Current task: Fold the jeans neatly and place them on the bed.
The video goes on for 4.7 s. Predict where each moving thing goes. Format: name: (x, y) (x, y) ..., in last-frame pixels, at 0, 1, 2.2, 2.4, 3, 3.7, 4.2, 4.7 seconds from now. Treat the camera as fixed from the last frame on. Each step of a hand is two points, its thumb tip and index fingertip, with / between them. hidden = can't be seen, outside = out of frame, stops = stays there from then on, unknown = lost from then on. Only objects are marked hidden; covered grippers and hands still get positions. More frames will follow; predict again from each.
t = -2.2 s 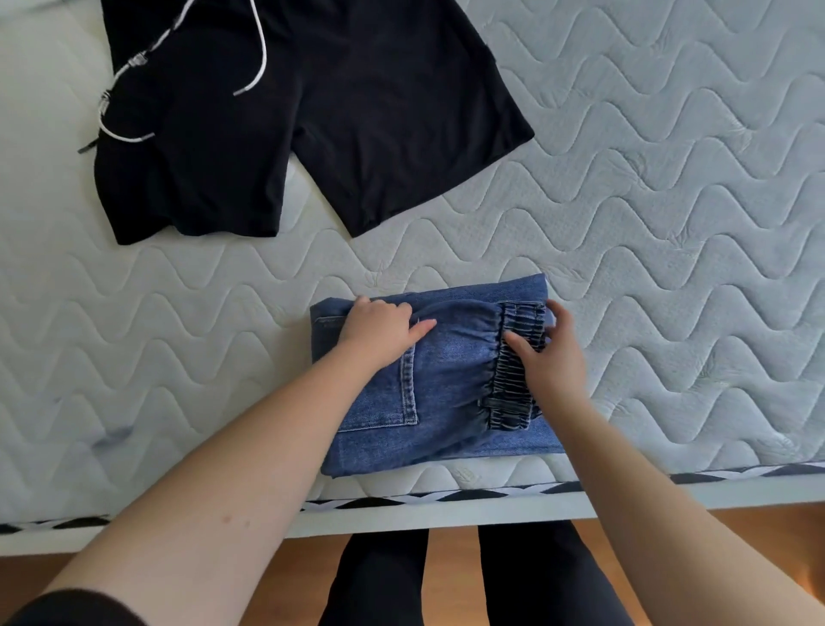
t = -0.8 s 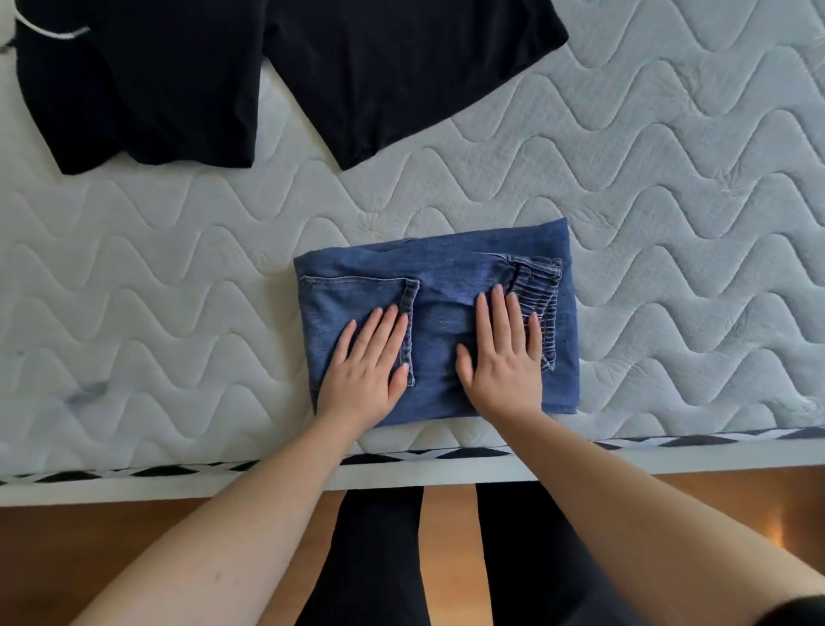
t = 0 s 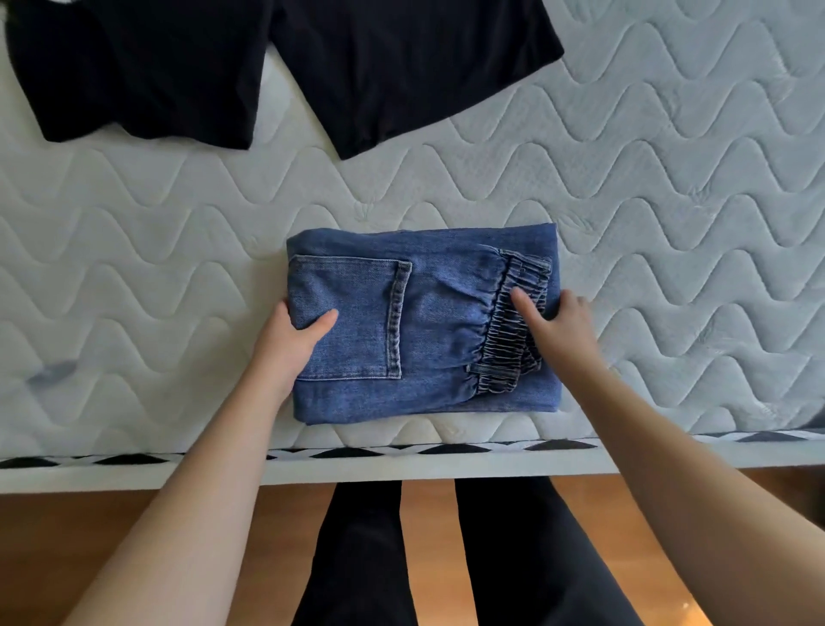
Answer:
blue denim jeans: (424, 324) (744, 578) hidden hidden hidden hidden hidden hidden
left hand: (338, 310)/(317, 299) (472, 554)/(364, 384) unknown
right hand: (512, 294)/(539, 308) outside unknown

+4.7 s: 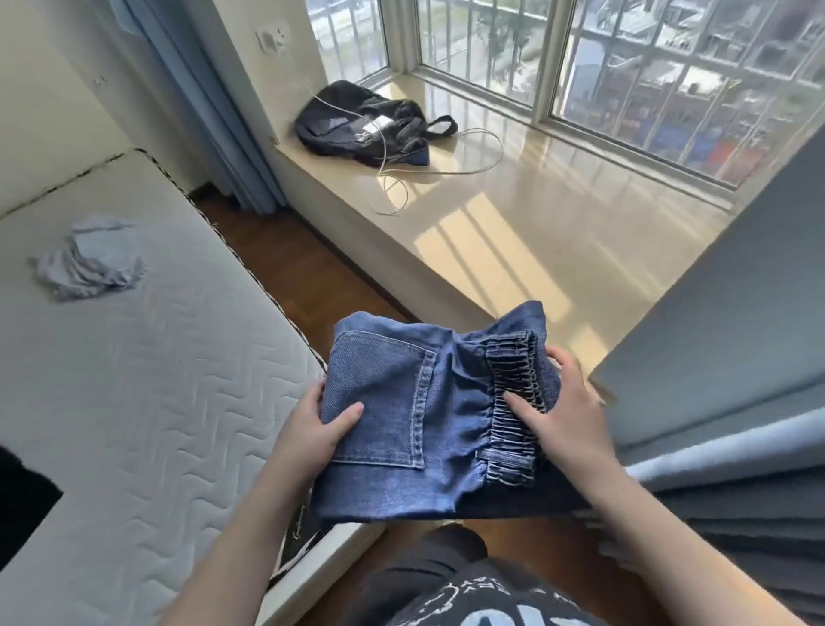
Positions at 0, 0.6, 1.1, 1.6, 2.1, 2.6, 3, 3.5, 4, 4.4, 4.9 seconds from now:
blue denim jeans: (441, 417) (360, 284) (337, 215) (262, 227) (187, 254) (164, 280) (166, 313) (182, 336) (177, 343) stops
left hand: (365, 407)/(349, 379) (298, 300)/(282, 290) (284, 243)/(269, 230) (212, 261)/(194, 251) (136, 280)/(117, 276) (116, 304)/(101, 303) (123, 341)/(108, 341) (140, 361)/(114, 380) (174, 345)/(151, 348) (224, 334)/(205, 346) (217, 323)/(201, 324)
right hand: (506, 398)/(540, 353) (405, 261)/(423, 222) (365, 198)/(373, 169) (282, 204)/(288, 184) (220, 234)/(228, 228) (206, 266)/(208, 260) (204, 294)/(212, 293) (199, 310)/(226, 295) (210, 307)/(203, 284) (215, 321)/(199, 319) (233, 293)/(225, 293)

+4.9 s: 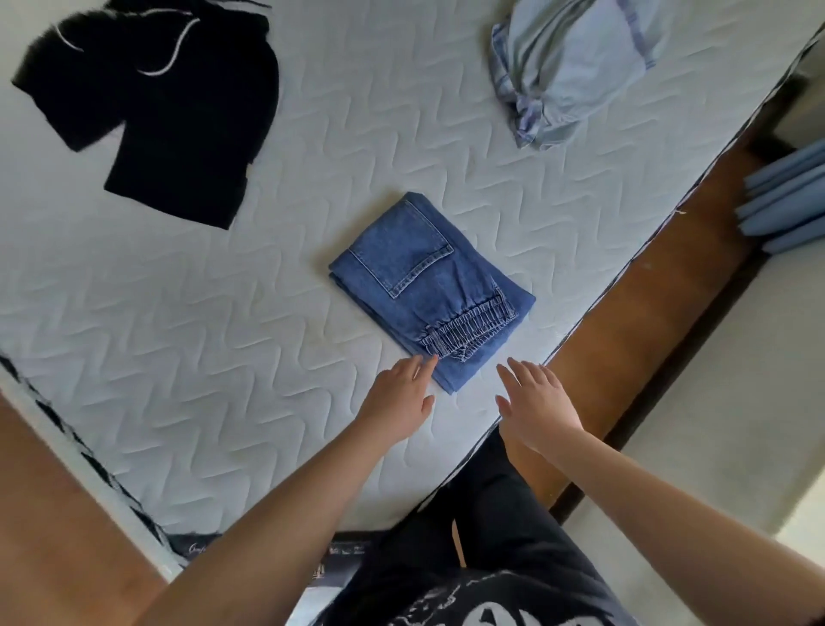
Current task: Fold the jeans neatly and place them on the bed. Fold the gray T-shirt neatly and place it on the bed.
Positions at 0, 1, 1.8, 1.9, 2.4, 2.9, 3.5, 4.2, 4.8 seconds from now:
left hand: (430, 391)/(430, 353) (752, 561)/(681, 506) outside outside outside outside outside outside outside
right hand: (495, 395)/(500, 362) outside outside outside outside outside outside outside outside

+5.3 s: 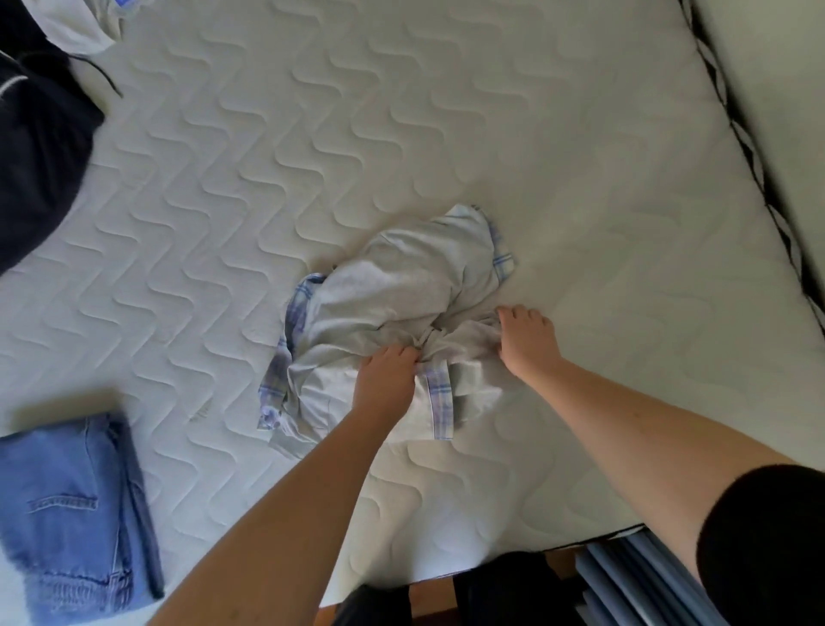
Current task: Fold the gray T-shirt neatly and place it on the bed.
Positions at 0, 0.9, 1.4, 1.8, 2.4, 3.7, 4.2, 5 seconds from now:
gray T-shirt with plaid trim: (389, 329) (373, 468) outside outside outside (54, 624) outside outside
left hand: (404, 368)/(415, 352) (246, 526)/(254, 508) outside unknown
right hand: (503, 339)/(503, 312) (430, 536)/(418, 498) unknown

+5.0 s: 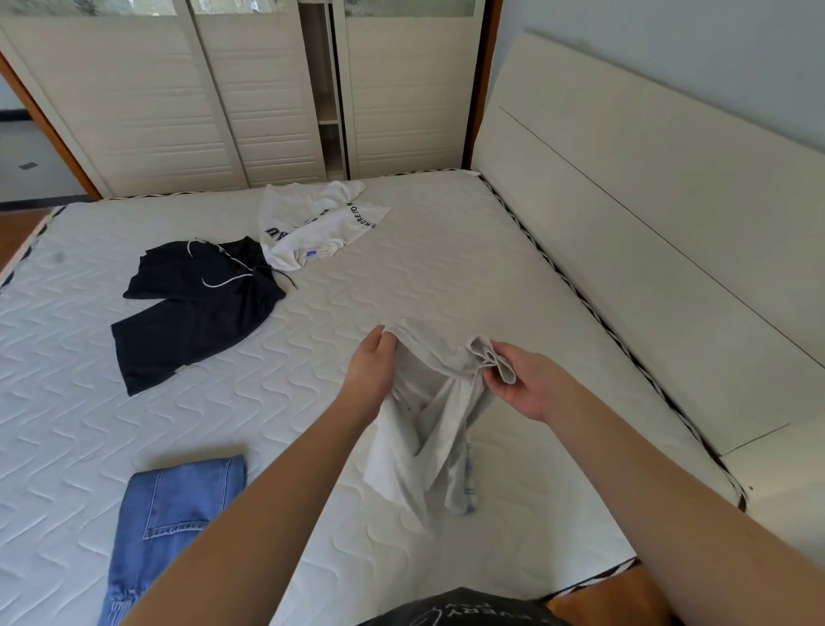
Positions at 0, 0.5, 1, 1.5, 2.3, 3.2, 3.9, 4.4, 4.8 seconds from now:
gray T-shirt with plaid trim: (429, 413) (425, 424) (435, 426) (448, 454) (438, 427) (467, 399) (466, 401) (465, 407) (446, 344)
left hand: (386, 330)/(405, 341) (405, 329)/(420, 358) (431, 338)/(429, 358) (388, 392)/(402, 378) (365, 422)/(368, 420) (465, 352)/(455, 352) (451, 335)/(448, 341) (384, 356)/(390, 355) (332, 244)/(339, 242)
right hand: (484, 342)/(480, 349) (493, 388)/(500, 360) (499, 388)/(491, 383) (569, 427)/(561, 427) (533, 363)/(525, 344) (478, 332)/(459, 348) (496, 348)/(486, 342) (554, 328)/(551, 338) (563, 217)/(558, 215)

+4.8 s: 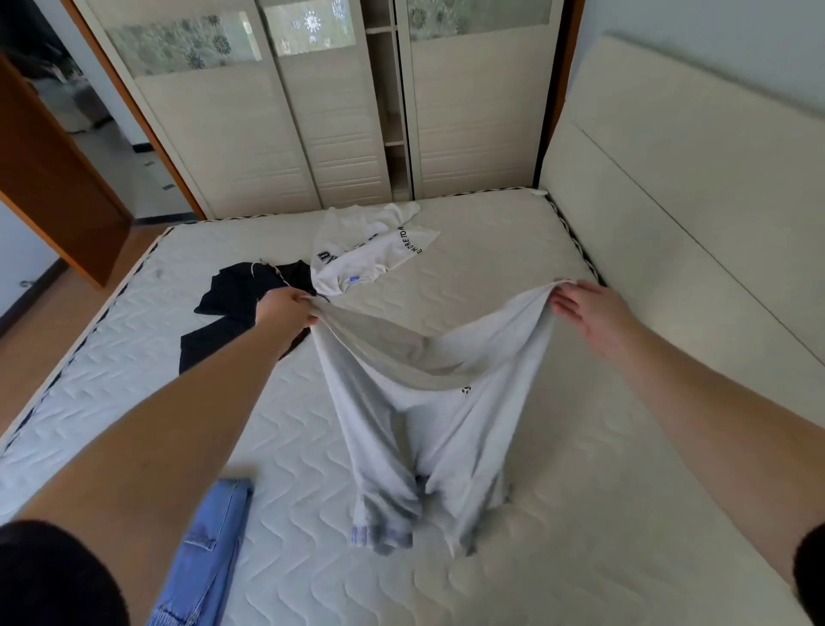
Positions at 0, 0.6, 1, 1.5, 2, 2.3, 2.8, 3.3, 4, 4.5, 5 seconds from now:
gray T-shirt with plaid trim: (432, 407) (448, 254) (444, 372) (450, 489) (448, 497) (453, 503) (457, 495) (457, 495) (457, 495) (444, 463) (446, 469)
left hand: (303, 305)/(312, 302) (243, 173)/(246, 172) (275, 418)/(286, 408) outside/(294, 617) outside outside outside (345, 558)/(351, 549) (337, 406)/(327, 397) (308, 398)/(316, 400) (308, 435)/(313, 436)
right hand: (560, 285)/(553, 284) (649, 120)/(644, 130) (609, 415)/(613, 412) (630, 613)/(639, 611) outside outside outside/(557, 625) (479, 518)/(481, 496) (389, 407)/(393, 387) (368, 410)/(373, 392) (339, 420)/(336, 406)

